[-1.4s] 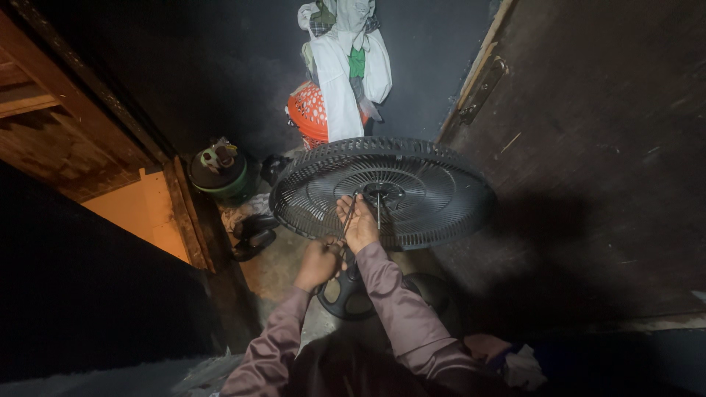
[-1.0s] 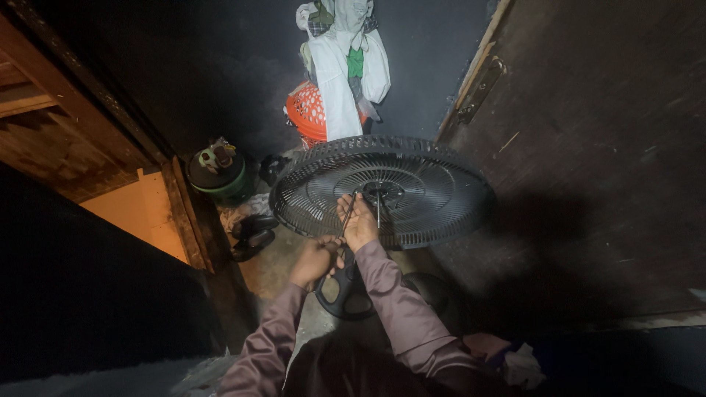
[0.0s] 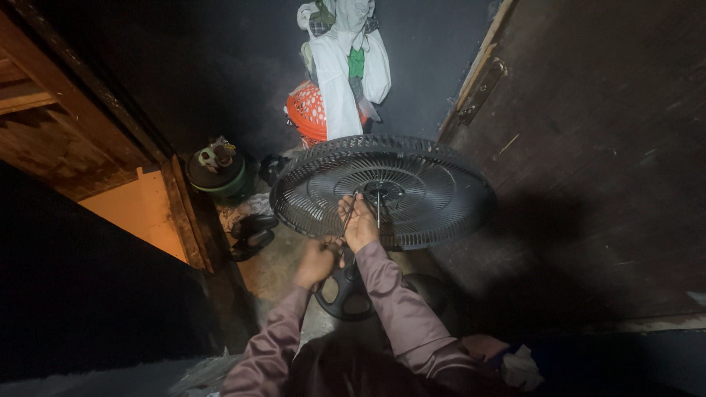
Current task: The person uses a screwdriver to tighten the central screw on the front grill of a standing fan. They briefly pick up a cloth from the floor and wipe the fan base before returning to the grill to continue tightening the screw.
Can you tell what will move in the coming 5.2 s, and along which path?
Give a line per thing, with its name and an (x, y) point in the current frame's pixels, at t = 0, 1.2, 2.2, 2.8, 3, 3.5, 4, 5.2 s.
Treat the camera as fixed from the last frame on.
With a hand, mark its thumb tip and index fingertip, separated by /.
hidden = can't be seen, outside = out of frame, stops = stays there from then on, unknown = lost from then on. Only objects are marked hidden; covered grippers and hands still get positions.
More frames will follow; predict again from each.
black-handled screwdriver: (342, 234) (337, 235) (339, 248) (336, 239) (337, 238) (339, 237) stops
left hand: (337, 242)/(345, 245) (335, 238)/(334, 237) (325, 256)/(343, 259) (336, 254)/(334, 251) (333, 258)/(326, 252) (334, 261)/(329, 247) (333, 258)/(330, 249) (339, 263)/(338, 248)

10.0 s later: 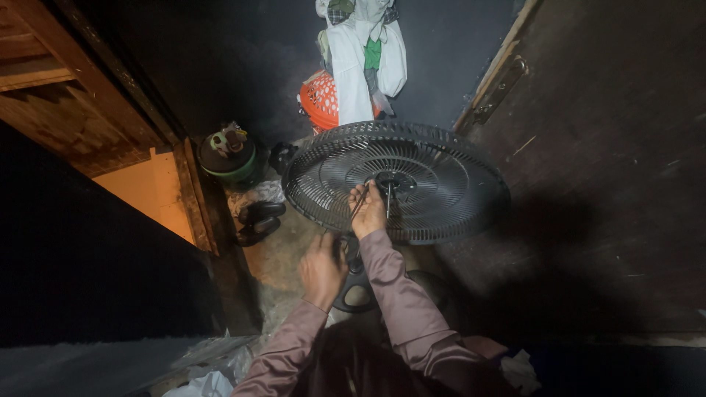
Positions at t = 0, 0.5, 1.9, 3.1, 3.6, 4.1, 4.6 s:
right hand: (372, 184)/(367, 185) (371, 188)/(369, 187) (372, 188)/(367, 188) (413, 236)/(410, 234) stops

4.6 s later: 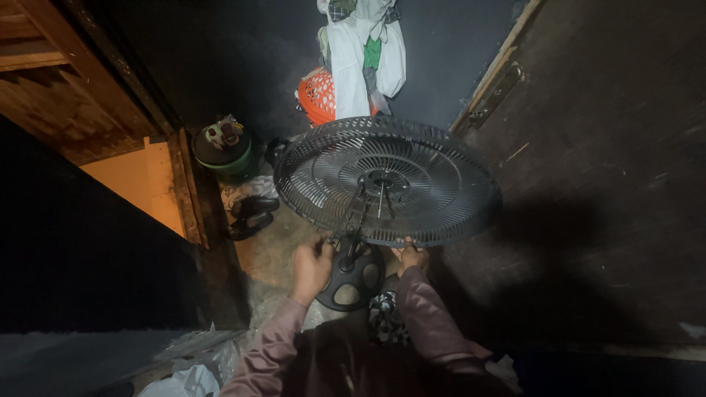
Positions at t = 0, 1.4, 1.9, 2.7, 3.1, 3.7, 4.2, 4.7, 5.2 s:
right hand: (407, 238)/(407, 237) (405, 238)/(405, 239) (405, 237)/(405, 238) (403, 236)/(405, 237) (404, 235)/(404, 235) (404, 236)/(405, 238) (405, 235)/(405, 236) (404, 235)/(403, 237) (386, 246)/(380, 251)

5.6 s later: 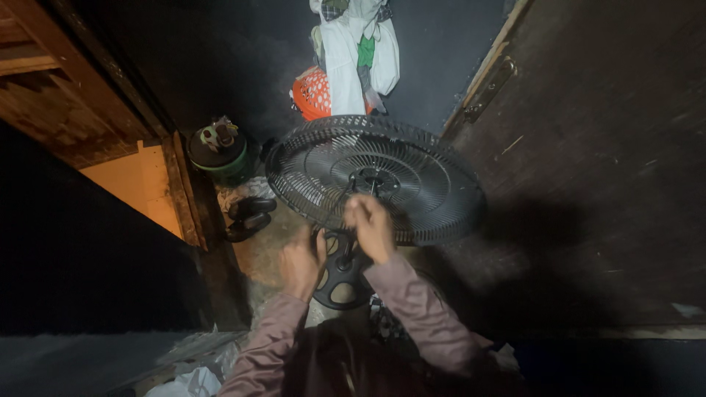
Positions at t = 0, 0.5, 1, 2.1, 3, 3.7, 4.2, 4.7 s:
black-handled screwdriver: (330, 214) (329, 214) (327, 218) (314, 226) (281, 179) stops
black standing fan with round grill: (374, 181) (374, 181) (374, 181) (374, 181) (384, 186) (386, 192) stops
left hand: (323, 233)/(314, 231) (322, 237)/(315, 234) (319, 240)/(315, 228) (306, 256)/(308, 244) (288, 186)/(279, 174) (280, 193)/(277, 174) stops
right hand: (354, 205)/(350, 206) (355, 180)/(347, 182) (348, 180)/(346, 182) (356, 214)/(355, 214) (383, 204)/(378, 214) (378, 210)/(378, 224) (374, 212)/(372, 224) (351, 242)/(358, 227)

